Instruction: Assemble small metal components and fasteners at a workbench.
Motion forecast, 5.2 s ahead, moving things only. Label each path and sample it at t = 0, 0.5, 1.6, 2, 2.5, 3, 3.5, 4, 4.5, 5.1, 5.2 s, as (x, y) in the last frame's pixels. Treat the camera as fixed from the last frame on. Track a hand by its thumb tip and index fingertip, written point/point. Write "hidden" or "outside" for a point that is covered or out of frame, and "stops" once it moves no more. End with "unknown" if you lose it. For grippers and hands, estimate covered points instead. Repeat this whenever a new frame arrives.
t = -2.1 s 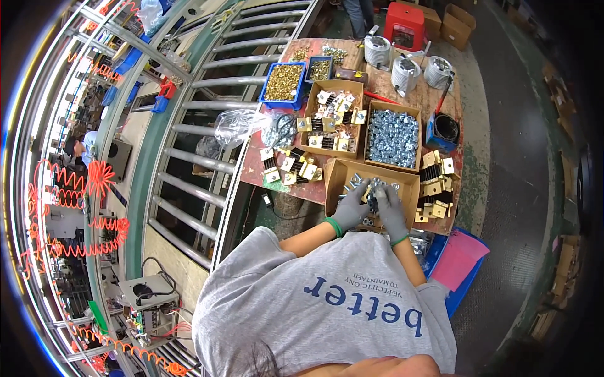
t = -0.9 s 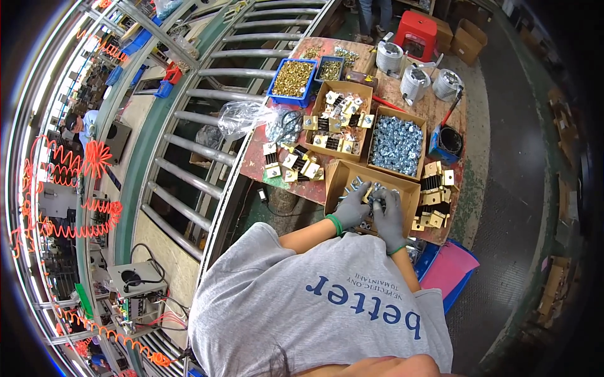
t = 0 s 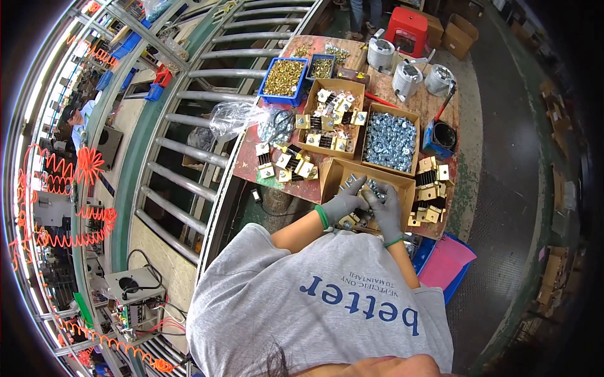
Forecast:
brass shunt with black fins: (361, 201) (354, 188) (353, 182) (351, 183) (350, 186) (349, 185) (354, 181) (351, 176) (353, 164) (349, 160) (353, 159)
left hand: (366, 207)/(363, 181) (362, 180)/(353, 162) (359, 178)/(355, 159) (359, 180)/(352, 160) (358, 182)/(353, 162) (355, 182)/(350, 161) (360, 182)/(349, 157) (359, 180)/(346, 159) (358, 174)/(343, 152) (358, 167)/(344, 152) (365, 167)/(354, 154)
right hand: (370, 193)/(377, 187) (358, 205)/(359, 205) (365, 198)/(365, 195) (362, 203)/(363, 197) (355, 206)/(358, 198) (359, 204)/(361, 196) (362, 204)/(361, 200) (363, 205)/(360, 197) (369, 197)/(364, 186) (366, 192)/(364, 183) (373, 194)/(370, 182)

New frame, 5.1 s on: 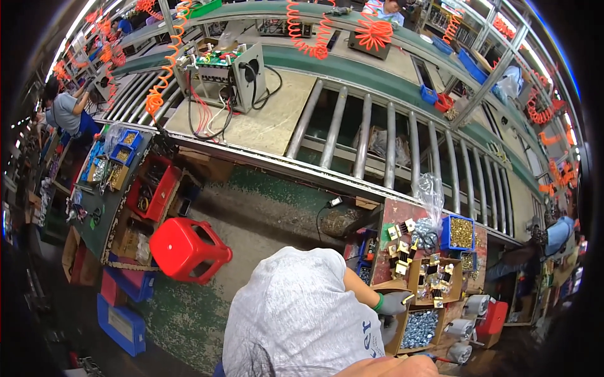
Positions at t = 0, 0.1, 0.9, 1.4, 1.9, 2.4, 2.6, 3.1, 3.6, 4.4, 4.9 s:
brass shunt with black fins: (407, 300) (406, 302) (388, 302) (397, 301) (394, 283) (388, 280) (389, 290) (387, 331) (399, 354) (409, 340) (409, 340)
brass shunt with black fins: (402, 257) (402, 257) (402, 257) (402, 257) (402, 257) (402, 257) (402, 257) (402, 257) (402, 257) (403, 256) (421, 255)
left hand: (404, 308)/(412, 294) (403, 313)/(409, 301) (398, 299)/(401, 299) (404, 310)/(411, 299) (407, 278)/(407, 278) (400, 271)/(401, 274) (401, 284)/(401, 284) (393, 336)/(398, 335) (397, 296)/(402, 291) (390, 263)/(399, 268) (417, 264)/(432, 251)
right hand: (382, 318)/(388, 314) (378, 323)/(387, 318) (390, 332)/(391, 326) (386, 335)/(391, 329) (377, 330)/(380, 327) (381, 323)/(383, 320) (381, 319)/(381, 315) (381, 329)/(384, 329) (393, 351)/(402, 356) (393, 349)/(395, 349) (393, 349)/(394, 347)

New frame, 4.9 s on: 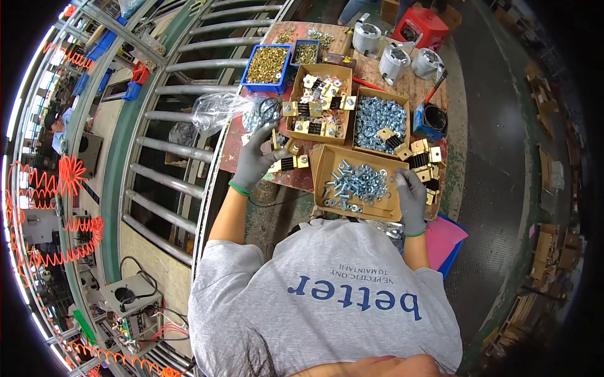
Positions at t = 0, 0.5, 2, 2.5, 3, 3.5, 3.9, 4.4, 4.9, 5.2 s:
brass shunt with black fins: (276, 148) (345, 187) (348, 187) (348, 190) (350, 190) (351, 190) (350, 190) (345, 198) (340, 181) (342, 173)
left hand: (287, 152)/(275, 126) (339, 168)/(358, 171) (343, 174)/(352, 173) (342, 174)/(349, 170) (346, 172)/(352, 170) (345, 173)/(349, 169) (346, 170)/(351, 169) (344, 170)/(343, 166) (335, 151)/(347, 160) (350, 159)/(350, 159)
right hand: (399, 176)/(397, 171) (351, 179)/(352, 181) (352, 185)/(354, 182) (355, 188)/(358, 181) (356, 186)/(357, 181) (361, 181)/(362, 175) (359, 182)/(361, 175) (363, 178)/(364, 178) (349, 193)/(352, 196) (347, 194)/(348, 189)

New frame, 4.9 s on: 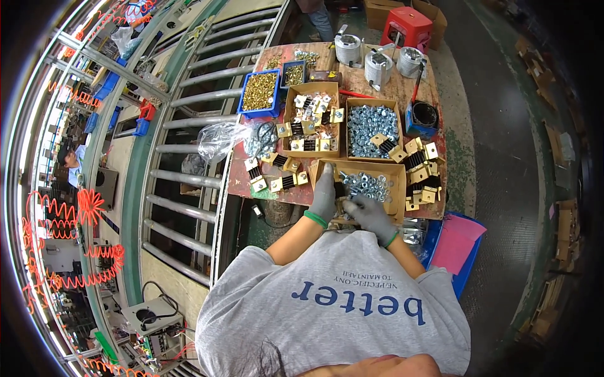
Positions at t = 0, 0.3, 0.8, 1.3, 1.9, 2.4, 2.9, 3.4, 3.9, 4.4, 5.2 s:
brass shunt with black fins: (338, 191) (336, 184) (333, 179) (338, 178) (325, 172) (333, 163) (332, 161) (331, 164) (353, 171) (347, 177) (383, 143)
left hand: (330, 164)/(344, 170) (343, 168)/(344, 169) (341, 167)/(338, 160) (345, 168)/(333, 156) (334, 173)/(328, 159) (343, 162)/(337, 151) (342, 162)/(336, 147) (336, 160)/(335, 152) (349, 163)/(352, 161) (342, 167)/(347, 163) (294, 187)/(292, 172)
right hand: (347, 202)/(353, 204) (344, 203)/(346, 199) (347, 202)/(350, 191) (352, 199)/(353, 196) (345, 191)/(351, 178) (344, 193)/(345, 183) (350, 188)/(352, 180) (350, 192)/(351, 183) (361, 191)/(365, 178) (353, 185)/(351, 178) (397, 143)/(398, 137)

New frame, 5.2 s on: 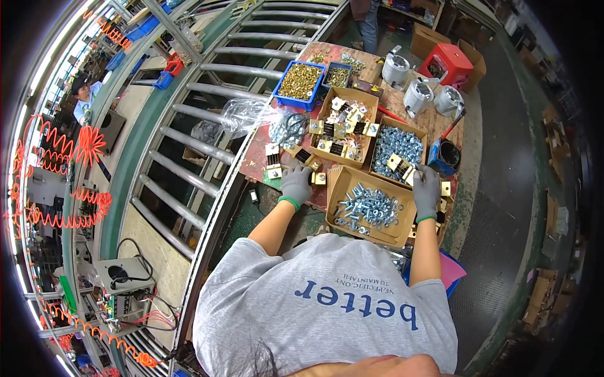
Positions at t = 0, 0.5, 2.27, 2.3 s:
brass shunt with black fins: (308, 177) (336, 186) (367, 208) (367, 208)
left hand: (307, 184)/(309, 169) (337, 193)/(340, 166) (363, 210)/(368, 186) (363, 210)/(369, 186)
right hand: (417, 173)/(419, 167) (382, 191)/(377, 191) (381, 203)/(383, 198) (382, 202)/(384, 197)

